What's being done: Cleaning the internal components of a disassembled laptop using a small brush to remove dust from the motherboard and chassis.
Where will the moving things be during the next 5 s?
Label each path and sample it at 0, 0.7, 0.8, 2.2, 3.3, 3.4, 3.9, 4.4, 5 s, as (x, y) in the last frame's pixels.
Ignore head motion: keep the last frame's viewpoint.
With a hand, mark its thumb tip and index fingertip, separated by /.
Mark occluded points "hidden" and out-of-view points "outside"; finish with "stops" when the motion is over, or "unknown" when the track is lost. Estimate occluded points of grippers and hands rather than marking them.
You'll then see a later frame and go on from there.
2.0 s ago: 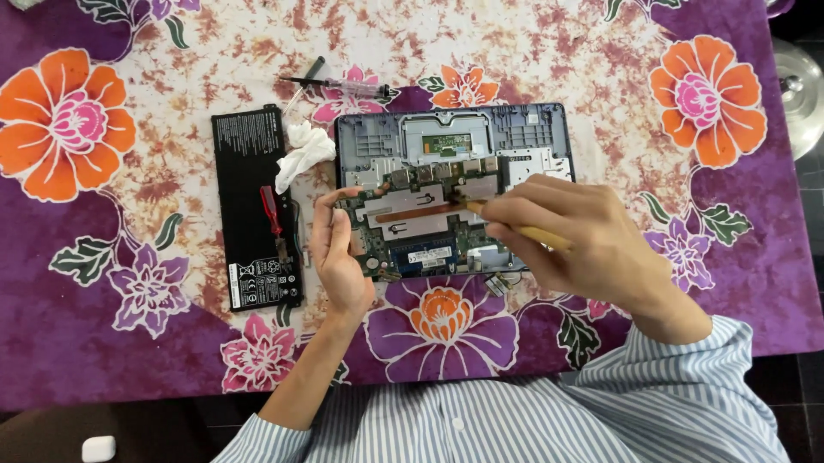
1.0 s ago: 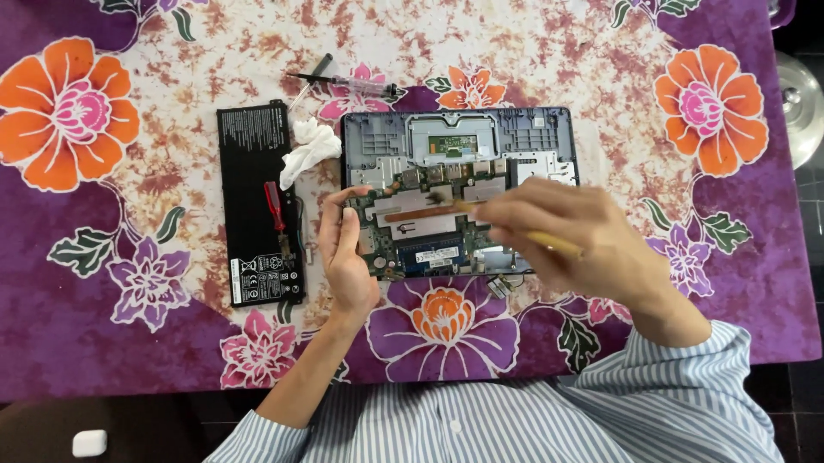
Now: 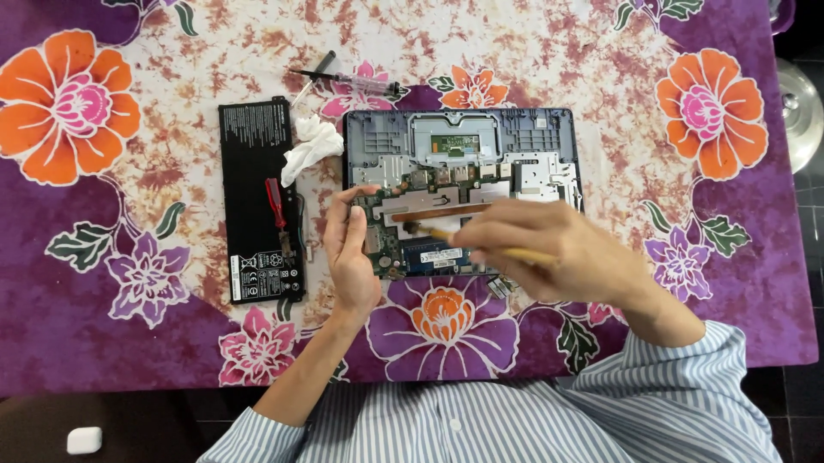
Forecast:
green laptop motherboard: (438, 216) (431, 209) (428, 207) (428, 203) (450, 196) (454, 195) (458, 196) (457, 206) (443, 199)
small yellow-handled brush: (480, 246) (508, 240) (478, 254) (538, 223) (554, 146) (555, 140) (589, 221) (551, 217) (634, 203)
left hand: (357, 207)/(373, 189) (347, 206)/(362, 188) (347, 206)/(361, 187) (341, 204)/(354, 187) (359, 200)/(371, 177) (363, 201)/(377, 177) (370, 213)/(402, 185) (384, 222)/(381, 165) (389, 226)/(328, 154)
right hand: (479, 250)/(455, 248) (490, 248)/(475, 241) (471, 265)/(456, 254) (516, 221)/(513, 229) (536, 146)/(525, 161) (534, 144)/(516, 156) (552, 223)/(545, 207) (518, 233)/(514, 211) (610, 205)/(588, 187)

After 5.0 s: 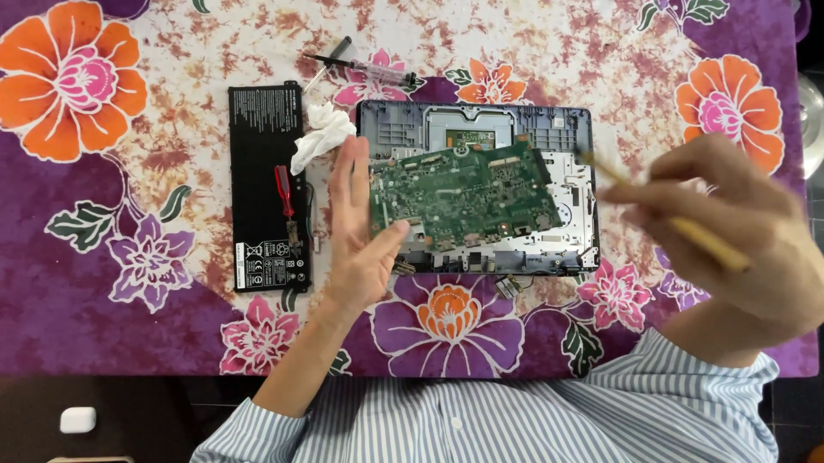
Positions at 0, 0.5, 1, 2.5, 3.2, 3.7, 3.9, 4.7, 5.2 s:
green laptop motherboard: (461, 197) (464, 207) (466, 206) (471, 210) (472, 213) (473, 214) stops
small yellow-handled brush: (664, 212) (532, 216) (521, 229) (501, 256) (487, 257) (490, 254) (491, 228) (498, 219) (487, 224)
left hand: (404, 222)/(345, 145) (422, 223)/(369, 152) (423, 231)/(406, 160) (382, 203)/(407, 159) (384, 205)/(410, 159) (390, 205)/(411, 158) (416, 239)/(404, 158) (430, 242)/(399, 153) (428, 227)/(402, 157)
right hand: (638, 213)/(616, 193) (515, 226)/(500, 215) (506, 240)/(488, 232) (477, 265)/(461, 255) (470, 272)/(455, 258) (477, 264)/(462, 255) (479, 235)/(464, 222) (485, 227)/(469, 212) (481, 233)/(460, 215)

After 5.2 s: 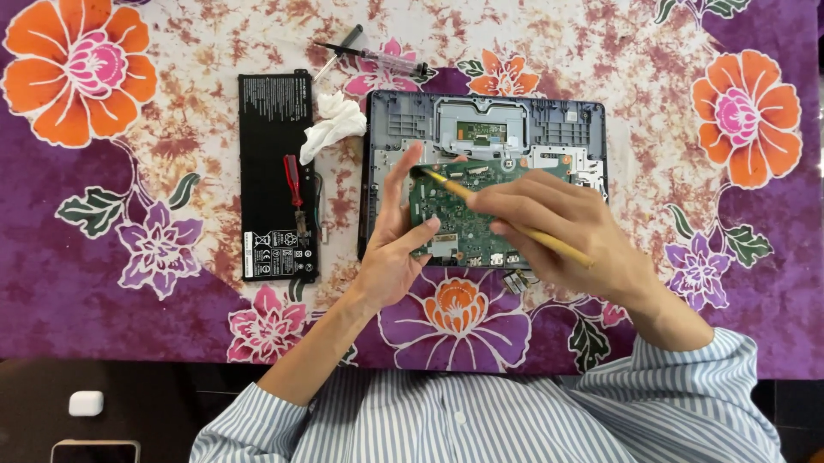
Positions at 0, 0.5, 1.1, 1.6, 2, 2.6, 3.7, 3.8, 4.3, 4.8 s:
small yellow-handled brush: (502, 216) (536, 213) (542, 209) (537, 231) (530, 247) (571, 212) (624, 171) (615, 179) (655, 162) (650, 165)
left hand: (439, 218)/(415, 147) (440, 221)/(419, 149) (433, 218)/(411, 149) (434, 216)/(412, 147) (424, 211)/(408, 148) (421, 211)/(409, 149) (423, 212)/(408, 151) (423, 212)/(408, 151) (424, 209)/(407, 148) (418, 205)/(400, 146)
right hand: (496, 225)/(475, 206) (525, 215)/(505, 204) (529, 210)/(512, 200) (528, 231)/(507, 225) (510, 251)/(497, 249) (546, 209)/(530, 208) (601, 153)/(605, 171) (592, 167)/(586, 180) (623, 148)/(626, 154) (617, 158)/(620, 166)

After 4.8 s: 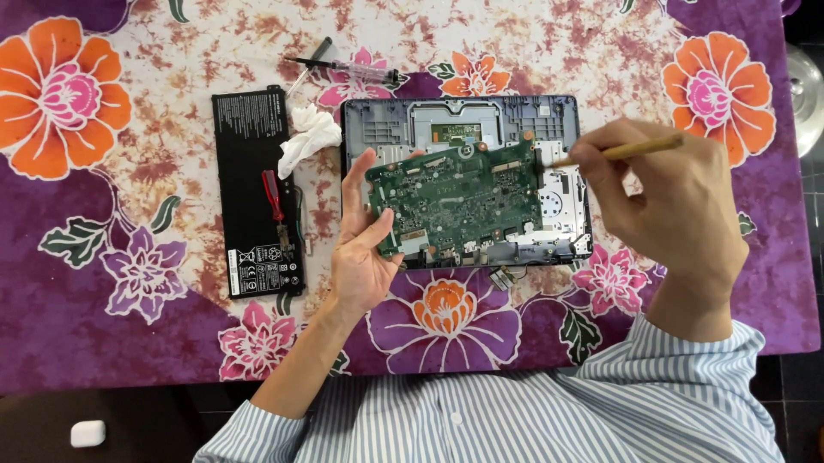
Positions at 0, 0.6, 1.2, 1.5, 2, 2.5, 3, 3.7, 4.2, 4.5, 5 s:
green laptop motherboard: (455, 201) (453, 197) (444, 184) (443, 185) (442, 183) stops
small yellow-handled brush: (608, 154) (616, 150) (614, 168) (601, 181) (576, 184) (579, 187) (551, 201) (556, 200) (544, 214) (540, 217) (533, 219)
left hand: (392, 210)/(368, 154) (388, 210)/(365, 151) (375, 200)/(349, 146) stops
right hand: (576, 150)/(580, 158) (580, 145)/(583, 149) (574, 166)/(572, 180) (566, 181)/(558, 189) (545, 187)/(558, 208) (554, 188)/(579, 218) (522, 207)/(523, 213) (534, 197)/(528, 205) (519, 217)/(518, 225) (515, 223)/(511, 229) (509, 224)/(500, 225)

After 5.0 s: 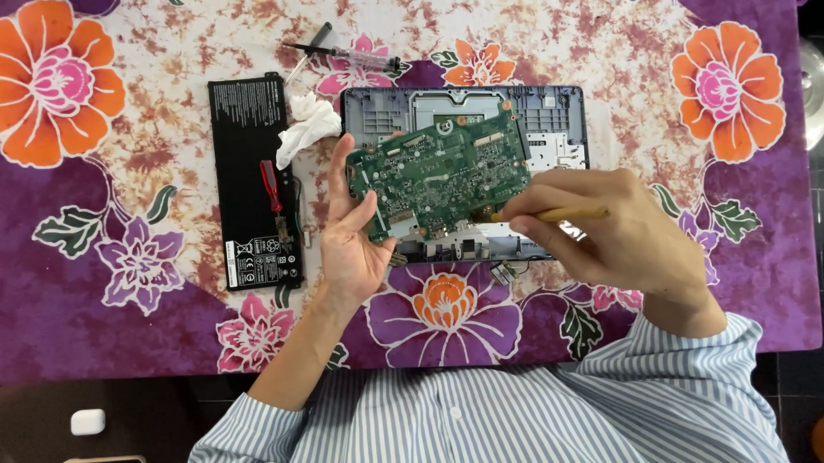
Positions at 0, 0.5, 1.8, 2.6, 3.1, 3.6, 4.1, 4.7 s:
green laptop motherboard: (442, 174) (441, 173) (329, 135) (333, 143) (331, 142) (334, 146) stops
small yellow-handled brush: (541, 215) (524, 225) (438, 208) (407, 204) (395, 208) (394, 217) (403, 182) (385, 197)
left hand: (376, 191)/(347, 137) (376, 192)/(346, 138) (273, 200)/(276, 188) (273, 206)/(284, 195) (272, 205)/(286, 195) (278, 207)/(292, 200) (281, 207)/(295, 199) (286, 207)/(300, 197)
right hand: (516, 220)/(506, 221) (499, 230)/(493, 238) (429, 210)/(419, 208) (402, 204)/(393, 210) (382, 211)/(374, 214) (379, 222)/(375, 222) (384, 187)/(380, 187) (365, 199)/(361, 200)

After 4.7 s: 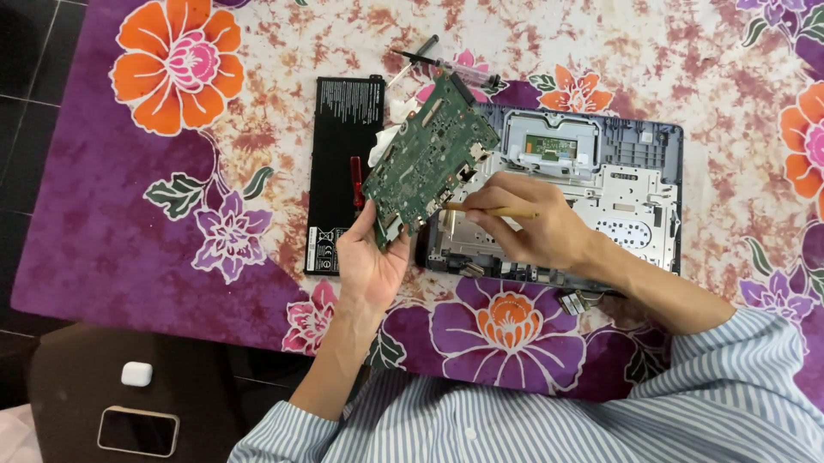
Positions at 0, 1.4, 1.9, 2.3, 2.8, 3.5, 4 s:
small yellow-handled brush: (487, 211) (492, 198) (513, 166) (499, 155) (513, 149) (503, 149) (500, 150)
right hand: (466, 210)/(462, 210) (467, 198)/(470, 202) (486, 168)/(486, 175) (489, 158)/(493, 173) (495, 149)/(499, 161) (490, 153)/(495, 170) (488, 157)/(507, 178)

